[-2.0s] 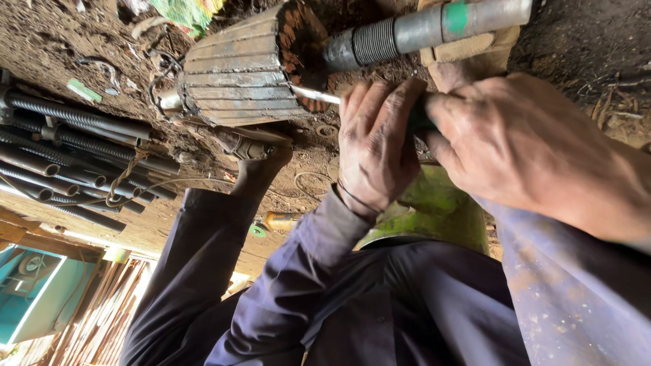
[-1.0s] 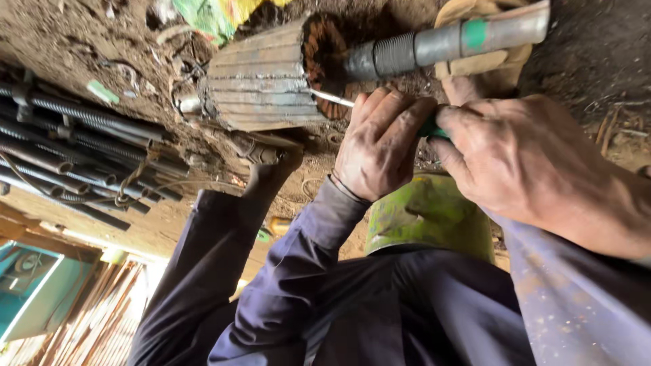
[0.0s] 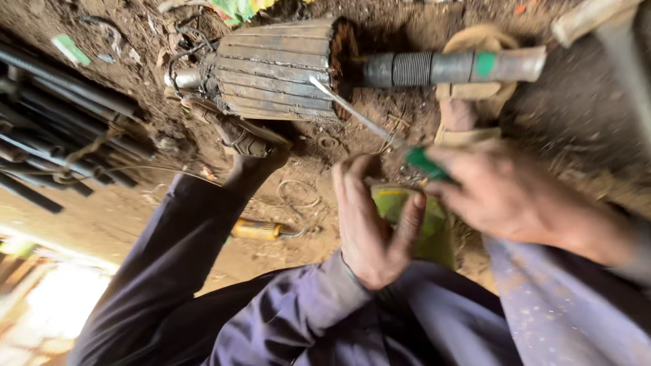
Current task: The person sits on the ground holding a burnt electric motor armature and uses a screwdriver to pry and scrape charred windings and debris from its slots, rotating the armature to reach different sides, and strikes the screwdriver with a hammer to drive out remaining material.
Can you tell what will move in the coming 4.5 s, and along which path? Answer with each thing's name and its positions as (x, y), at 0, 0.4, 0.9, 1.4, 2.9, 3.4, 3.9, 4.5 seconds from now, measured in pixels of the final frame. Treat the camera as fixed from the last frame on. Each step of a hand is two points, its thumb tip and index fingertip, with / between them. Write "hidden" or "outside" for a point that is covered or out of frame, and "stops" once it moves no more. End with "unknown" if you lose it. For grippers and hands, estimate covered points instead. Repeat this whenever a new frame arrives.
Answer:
burnt motor armature with steel shaft: (305, 71) (305, 71) (328, 71) (275, 61) (117, 120) (116, 122) (117, 120) (119, 138)
green-handled screwdriver: (399, 145) (340, 187) (337, 180) (208, 261) (85, 268) (69, 270) (69, 267) (52, 276)
left hand: (410, 190)/(383, 154) (363, 200)/(364, 196) (352, 193)/(351, 187) (214, 297)/(211, 266) (99, 290)/(91, 263) (100, 293)/(69, 269) (98, 287)/(66, 265) (73, 289)/(55, 273)
right hand: (439, 188)/(436, 179) (468, 103)/(479, 91) (491, 82)/(505, 91) (447, 136)/(477, 127) (163, 243)/(178, 229) (149, 250)/(168, 229) (135, 241)/(153, 215) (120, 271)/(130, 245)

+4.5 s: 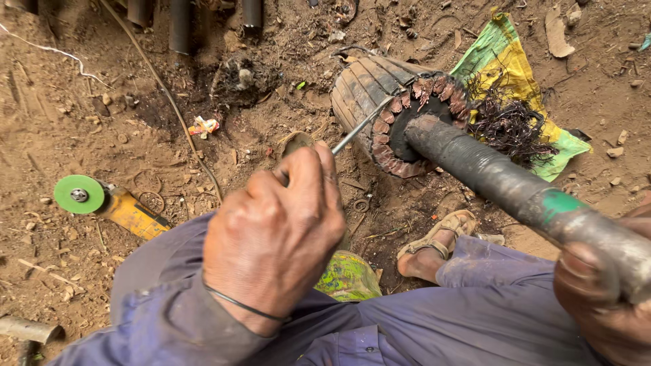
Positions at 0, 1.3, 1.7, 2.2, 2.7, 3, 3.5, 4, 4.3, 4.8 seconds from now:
burnt motor armature with steel shaft: (409, 118) (414, 135) (424, 136) (429, 126) (436, 114) (430, 112) (426, 109) (420, 107) stops
green-handled screwdriver: (332, 154) (357, 201) (359, 198) (366, 198) (370, 194) (365, 193) (361, 188) (358, 185) (355, 183) (343, 155)
left hand: (304, 185)/(305, 146) (325, 249)/(341, 191) (341, 236)/(347, 184) (361, 230)/(342, 193) (348, 229)/(352, 180) (338, 235)/(351, 177) (338, 232)/(345, 175) (333, 236)/(340, 174) (341, 230)/(337, 172) (322, 210)/(321, 144)
right hand: (563, 245)/(576, 239) (572, 294)/(599, 267) (612, 308)/(623, 276) unknown

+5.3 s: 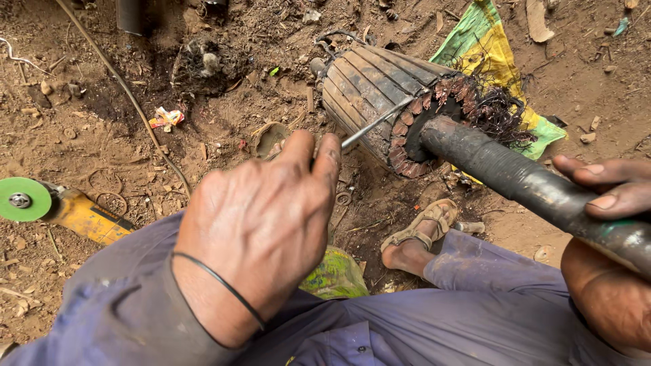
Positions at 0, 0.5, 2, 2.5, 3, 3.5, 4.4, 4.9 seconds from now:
burnt motor armature with steel shaft: (412, 114) (426, 136) (451, 177) (443, 171) (435, 169) (447, 171) (437, 151) (432, 148)
green-handled screwdriver: (342, 145) (359, 135) (359, 160) (334, 168) (329, 176) (320, 166) (299, 140) (295, 136)
left hand: (313, 178)/(316, 148) (325, 157)/(304, 172) (352, 182)/(360, 148) (315, 192)/(328, 164) (317, 194)/(326, 175) (308, 184)/(319, 160) (287, 162)/(297, 132) (281, 158)/(297, 126)
right hand: outside/(595, 226) outside/(628, 267) (571, 331)/(564, 305) (587, 325)/(566, 302) (594, 327)/(564, 298) (616, 320)/(578, 289) (594, 254)/(567, 229) (588, 241)/(566, 217)

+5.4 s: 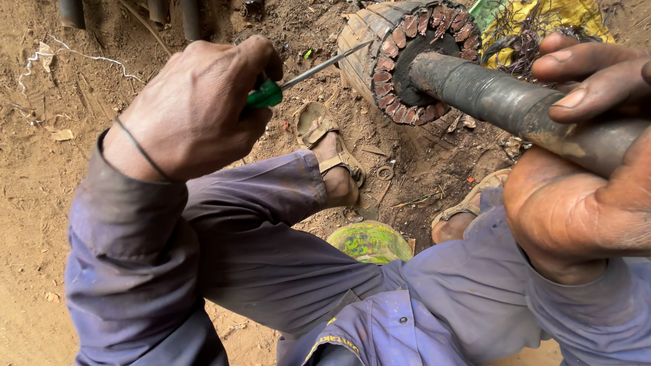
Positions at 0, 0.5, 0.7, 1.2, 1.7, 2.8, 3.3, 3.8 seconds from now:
burnt motor armature with steel shaft: (415, 63) (417, 64) (416, 64) (418, 67) (419, 69) (420, 72) (422, 72) (434, 77)
green-handled screwdriver: (285, 86) (290, 83) (291, 84) (294, 85) (296, 86) (302, 90) (305, 90) (319, 103)
left hand: (265, 107)/(269, 69) (272, 99)/(276, 75) (273, 101)/(279, 76) (280, 96)/(275, 78) (281, 99)/(277, 84) (285, 106)/(282, 89) (291, 110)/(283, 88) (303, 109)/(300, 97)
right hand: (610, 134)/(593, 110) (609, 132)/(600, 106) (612, 133)/(603, 105) (617, 140)/(617, 110) (621, 153)/(631, 117) (620, 159)/(646, 119) (622, 157)/outside outside

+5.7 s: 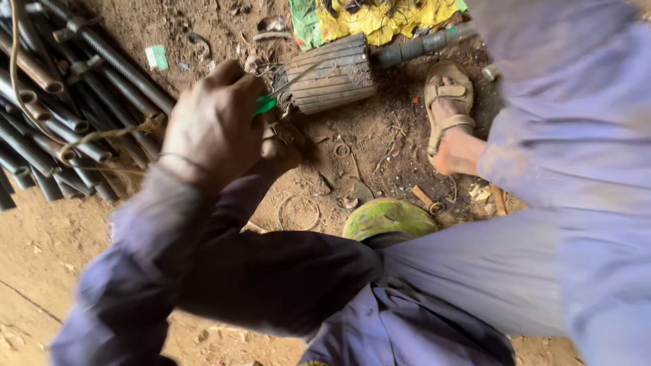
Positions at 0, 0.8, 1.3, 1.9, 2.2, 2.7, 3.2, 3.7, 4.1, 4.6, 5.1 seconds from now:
green-handled screwdriver: (271, 98) outside (444, 16) (416, 64) (390, 56) (348, 24) (388, 42) (389, 9) (438, 41) (446, 47) outside
left hand: (261, 98)/(258, 103) outside (325, 88)/(326, 81) (364, 152)/(365, 129) (279, 118)/(275, 99) (300, 82)/(293, 70) (304, 76)/(296, 64) (315, 79)/(308, 69) (313, 85)/(306, 75) (316, 68)/(310, 58) unknown
right hand: (328, 51)/(320, 13) (397, 8)/outside (432, 17)/(436, 15) (403, 73)/(409, 59) (375, 67)/(378, 56) (343, 34)/(346, 29) (378, 47)/(380, 39) (391, 9)/outside (456, 45)/(447, 33) (464, 27)/(467, 30) (283, 8)/(306, 17)

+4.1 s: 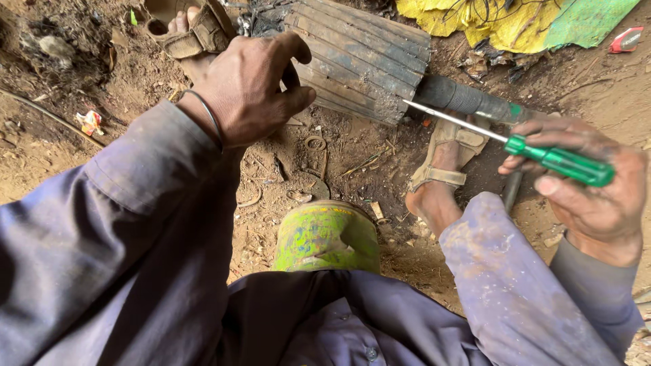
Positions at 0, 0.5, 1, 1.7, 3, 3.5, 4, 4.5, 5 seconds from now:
burnt motor armature with steel shaft: (374, 65) (374, 65) (374, 65) (364, 63) hidden (356, 63) (343, 43) (357, 49) (357, 46)
green-handled screwdriver: (517, 145) (509, 131) (385, 14) (321, 30) (316, 28) (411, 43) (469, 131) (445, 153) (447, 150)
left hand: (311, 94)/(300, 57) (330, 82)/(320, 39) unknown
right hand: (537, 176)/(535, 146) (551, 134)/(546, 129) (341, 15)/(375, 44) (289, 3)/(335, 26) (302, 15)/(307, 28) (464, 41)/(474, 26) (524, 160)/(552, 169) (472, 172)/(492, 167) (465, 166)/(482, 163)

